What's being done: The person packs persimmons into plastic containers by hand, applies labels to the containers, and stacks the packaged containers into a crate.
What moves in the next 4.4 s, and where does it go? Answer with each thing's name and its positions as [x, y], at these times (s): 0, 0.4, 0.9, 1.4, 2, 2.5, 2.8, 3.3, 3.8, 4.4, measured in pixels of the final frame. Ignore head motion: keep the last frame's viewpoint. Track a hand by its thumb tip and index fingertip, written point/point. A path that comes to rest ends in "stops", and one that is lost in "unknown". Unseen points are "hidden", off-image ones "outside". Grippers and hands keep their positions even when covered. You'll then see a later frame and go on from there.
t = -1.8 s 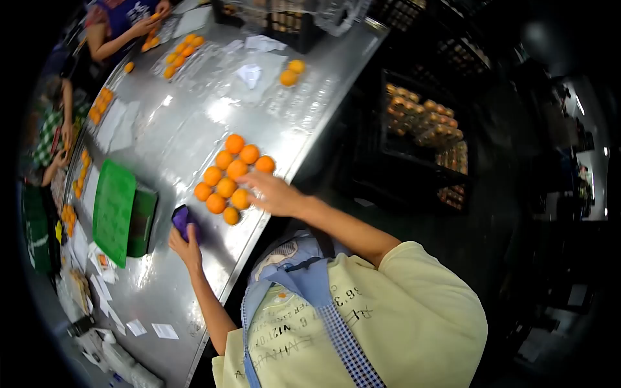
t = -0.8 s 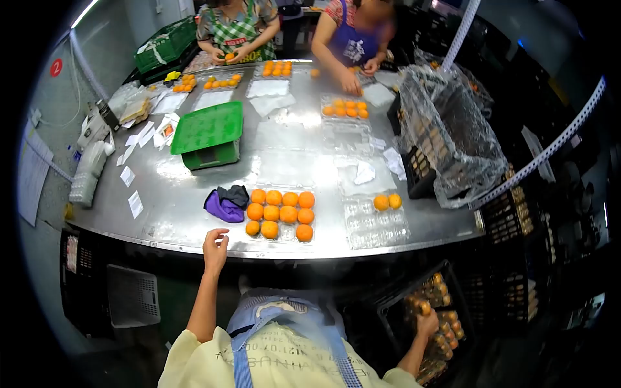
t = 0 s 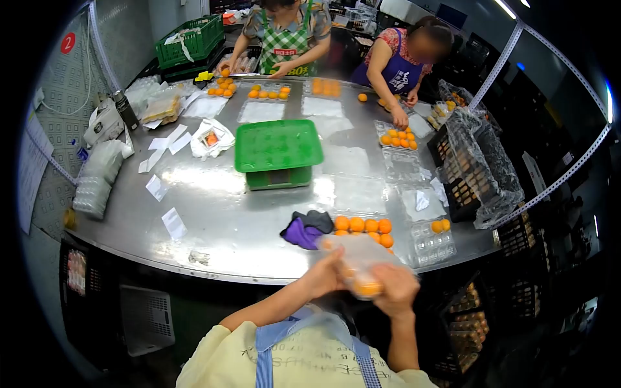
clear clamshell of yellow-orange persimmons: [361, 264] [234, 242] [225, 241] [215, 236] [221, 234] [223, 235] [213, 237] [220, 235] [227, 241] [227, 243]
left hand: [340, 252]/[352, 254] [227, 244]/[232, 226] [227, 231]/[224, 214] [190, 262]/[188, 249] [196, 255]/[193, 248] [199, 253]/[198, 254] [197, 255]/[189, 248] [202, 226]/[202, 220] [203, 222]/[205, 216] [189, 213]/[187, 211]
right hand: [373, 279]/[377, 270] [282, 238]/[290, 229] [243, 250]/[243, 253] [203, 268]/[191, 251] [194, 253]/[187, 242] [191, 244]/[185, 232] [191, 221]/[184, 210] [251, 242]/[251, 220] [259, 258]/[265, 242] [265, 258]/[269, 252]

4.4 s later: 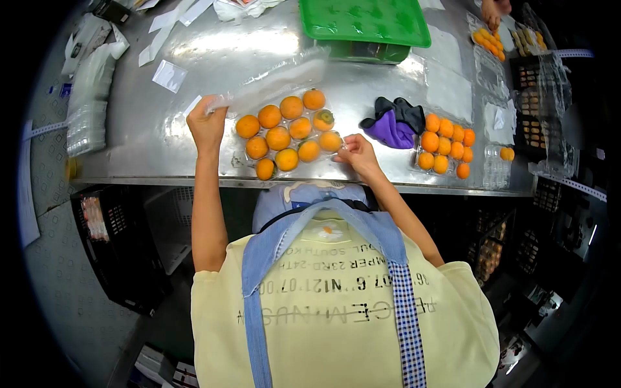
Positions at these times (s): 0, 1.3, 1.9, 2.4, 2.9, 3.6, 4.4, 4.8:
mostly empty clear persimmon clamshell: [499, 166] [499, 166] [483, 165] [477, 168] [486, 182] [477, 205] [448, 157] [231, 140]
crumpled white paper: [500, 117] [500, 117] [500, 117] [498, 133] [509, 137] [508, 123] [489, 121] [479, 121]
left hand: [226, 100]/[223, 97] [228, 113]/[219, 105] [277, 120]/[274, 115] [316, 114]/[315, 111] [467, 109]/[474, 100] [515, 126]/[510, 114] [428, 123]/[429, 115] [165, 147]/[171, 139]
right hand: [339, 151]/[344, 141] [478, 145]/[478, 142] [506, 139]/[505, 144] [505, 146]/[500, 147] [514, 158]/[510, 159] [513, 193]/[510, 195] [489, 110]/[487, 115] [218, 65]/[223, 72]

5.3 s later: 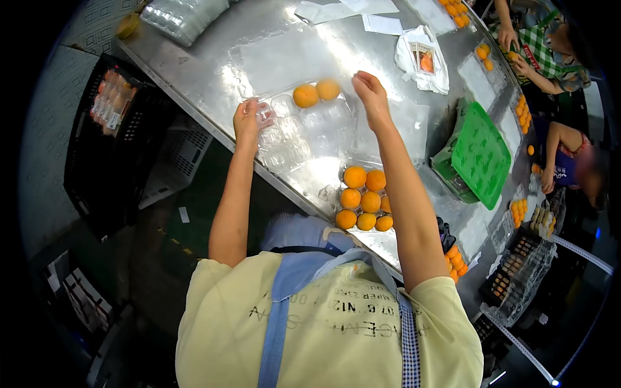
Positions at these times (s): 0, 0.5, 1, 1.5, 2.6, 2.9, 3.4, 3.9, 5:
mostly empty clear persimmon clamshell: [303, 124] [312, 120] [295, 111] [292, 119] stops
yellow-orange persimmon: [366, 221] [366, 221] [366, 221] [366, 221] [325, 163] [303, 142] [309, 115] stops
orange persimmon: [345, 219] [345, 219] [345, 219] [345, 219] [346, 221] [356, 222] [365, 213] [364, 203] [326, 105]
left hand: [256, 100]/[258, 100] [316, 123]/[299, 88] [301, 117]/[279, 86] [348, 185]/[350, 157] [329, 169]/[335, 151] [314, 156]/[305, 134] [317, 128]/[313, 105] [333, 139]/[325, 113] [331, 114]/[330, 96]
right hand: [355, 79]/[357, 74] [433, 197]/[432, 192] [407, 216]/[418, 203] [369, 235]/[380, 220] [351, 235]/[355, 218] [359, 237]/[362, 215] [365, 227]/[374, 205] [364, 217]/[376, 195] [370, 211]/[372, 204]

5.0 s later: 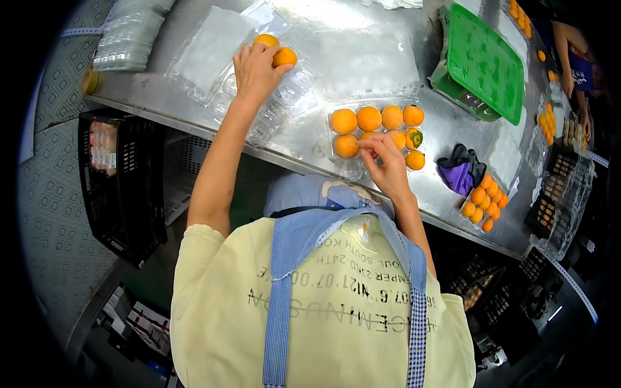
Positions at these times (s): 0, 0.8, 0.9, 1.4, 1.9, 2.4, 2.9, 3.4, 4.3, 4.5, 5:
orange persimmon: [370, 141] [370, 141] [370, 141] [371, 145] [366, 158] [313, 135] [226, 87] [228, 84] [232, 86] stops
left hand: [288, 66]/[279, 48] [335, 135]/[338, 111] [341, 144]/[345, 120] [340, 151]/[343, 132] [350, 142]/[367, 143] [317, 154]/[315, 115] [236, 93]/[215, 80] [237, 90]/[215, 82] [245, 90]/[215, 84] [252, 78]/[223, 54] [263, 75]/[241, 51]
right hand: [364, 153]/[363, 144] [434, 152]/[436, 143] [435, 157]/[438, 149] [376, 161]/[377, 136] [372, 175]/[372, 145] [378, 152]/[379, 138] [374, 152]/[372, 146] [367, 156]/[365, 149] [367, 153]/[366, 147] [370, 154]/[368, 148] [406, 143]/[404, 136]

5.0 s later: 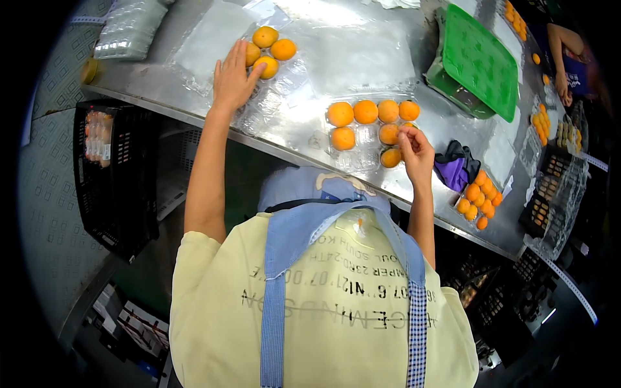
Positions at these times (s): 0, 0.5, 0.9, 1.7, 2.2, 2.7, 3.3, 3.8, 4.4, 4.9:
pale orange persimmon: [389, 134] [389, 134] [389, 134] [374, 143] [356, 130] [337, 119] [355, 137] [443, 179] [577, 246] hidden
left hand: [263, 65]/[243, 41] [279, 76]/[268, 57] [311, 103]/[319, 95] [374, 156]/[384, 125] [359, 151]/[367, 110] [333, 127]/[342, 106] [364, 156]/[376, 120] [400, 172]/[408, 155] [447, 194]/[448, 182] [450, 191]/[458, 173]
right hand: [402, 135]/[400, 129] [425, 141]/[431, 131] [409, 140]/[417, 125] [381, 157]/[387, 132] [398, 129]/[389, 128] [385, 132]/[378, 132] [360, 153]/[364, 123] [464, 188]/[457, 177] [576, 244]/[577, 233] [480, 189]/[493, 175]

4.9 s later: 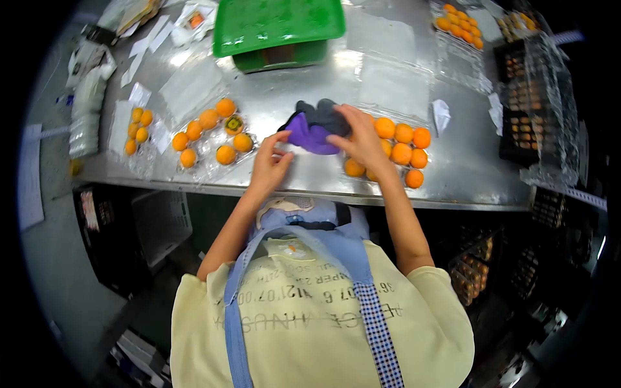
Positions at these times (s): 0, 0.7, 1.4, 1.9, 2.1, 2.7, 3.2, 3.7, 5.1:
purple and gray cloth: [314, 127] [297, 164] [281, 162] stops
clear clamshell of deep orange persimmons: [390, 152] [390, 152] [387, 152] [394, 150] [402, 131] [267, 14] [266, 20] [242, 32] [242, 32]
left hand: [291, 157]/[288, 132] [275, 159]/[275, 144] [345, 167]/[343, 166] [343, 159]/[342, 158] [336, 141]/[336, 139] [215, 39]/[216, 41] [213, 49]/[211, 47] [217, 118]/[215, 107] [229, 173]/[228, 177]
right hand: [334, 134]/[340, 105] [300, 160]/[299, 148] [430, 121]/[428, 127] [447, 130]/[443, 134] [465, 106]/[461, 112] outside outside outside [281, 19]/[267, 0]

